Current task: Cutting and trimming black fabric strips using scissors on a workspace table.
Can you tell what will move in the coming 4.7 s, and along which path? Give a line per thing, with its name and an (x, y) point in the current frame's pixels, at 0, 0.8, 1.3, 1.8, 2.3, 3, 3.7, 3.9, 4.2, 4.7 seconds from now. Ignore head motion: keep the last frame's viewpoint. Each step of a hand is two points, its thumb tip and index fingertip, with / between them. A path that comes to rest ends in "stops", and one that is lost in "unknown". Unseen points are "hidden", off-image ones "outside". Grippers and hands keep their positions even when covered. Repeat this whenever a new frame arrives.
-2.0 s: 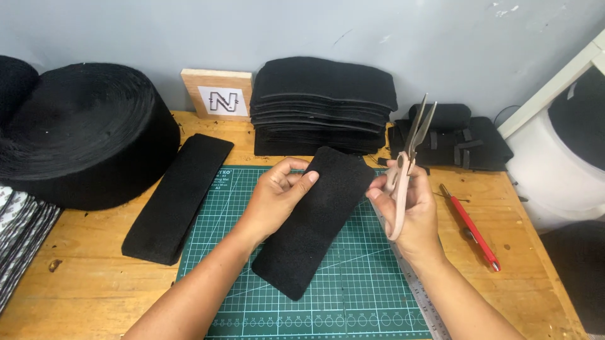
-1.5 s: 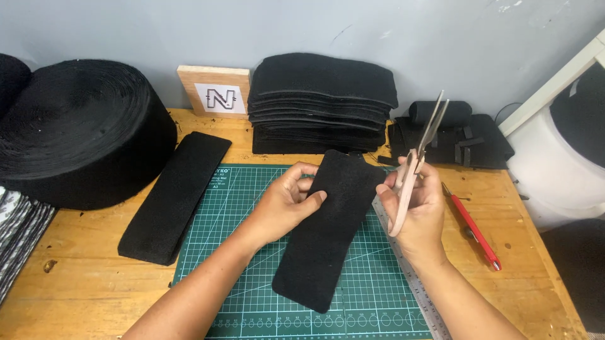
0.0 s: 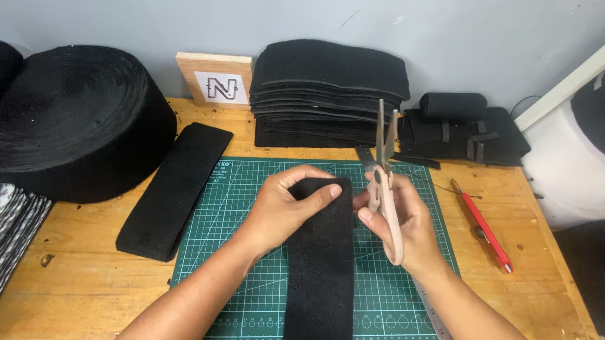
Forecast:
black fabric strip: (320, 269) (324, 205) (289, 163) (315, 186) (330, 221) (367, 160) (208, 191) (173, 183) (173, 190) (175, 183)
scissors with beige handles: (383, 178) (400, 155) (346, 203) (350, 214) stops
left hand: (337, 190)/(337, 180) (326, 180)/(322, 170) (276, 139)/(281, 132) (307, 165)/(318, 159) (328, 192)/(338, 185) (313, 183)/(309, 178) (165, 238)/(155, 244) (129, 232)/(121, 244) (139, 238)/(122, 253) (181, 233)/(146, 203)
right hand: (360, 212)/(369, 177) (371, 187)/(396, 161) (354, 234)/(369, 200) (361, 234)/(359, 198) (396, 185)/(397, 157) (435, 155)/(435, 150) (279, 151)/(270, 145) (225, 133)/(217, 127) (207, 134)/(199, 129) (194, 161)/(194, 143)

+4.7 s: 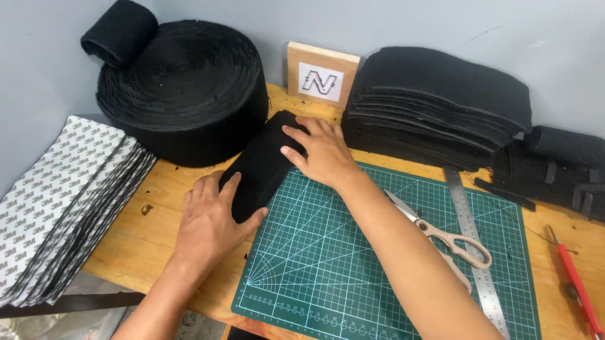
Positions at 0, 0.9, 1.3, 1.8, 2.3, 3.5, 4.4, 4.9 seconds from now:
scissors with beige handles: (426, 229) (426, 229) (426, 229) (426, 229) (426, 229) (426, 229) (470, 234) (463, 246)
black fabric strip: (444, 79) (444, 79) (443, 75) (449, 78) (450, 60) (524, 175) (391, 206) (373, 243)
steel ruler: (475, 253) (475, 253) (475, 253) (475, 253) (475, 253) (475, 253) (498, 281) (493, 233)
left hand: (262, 214)/(235, 178) (364, 131)/(355, 111) (385, 90)/(366, 78) (392, 58)/(372, 47) (423, 45)/(406, 30) (459, 88)/(485, 161) (402, 171)/(401, 158) (390, 192)/(391, 179)
right hand: (285, 148)/(285, 131) (459, 113)/(467, 90) (460, 111)/(461, 97) (456, 111)/(459, 97) (448, 80)/(457, 54) (583, 208)/(603, 204) (479, 269)/(458, 242) (468, 270)/(464, 254)

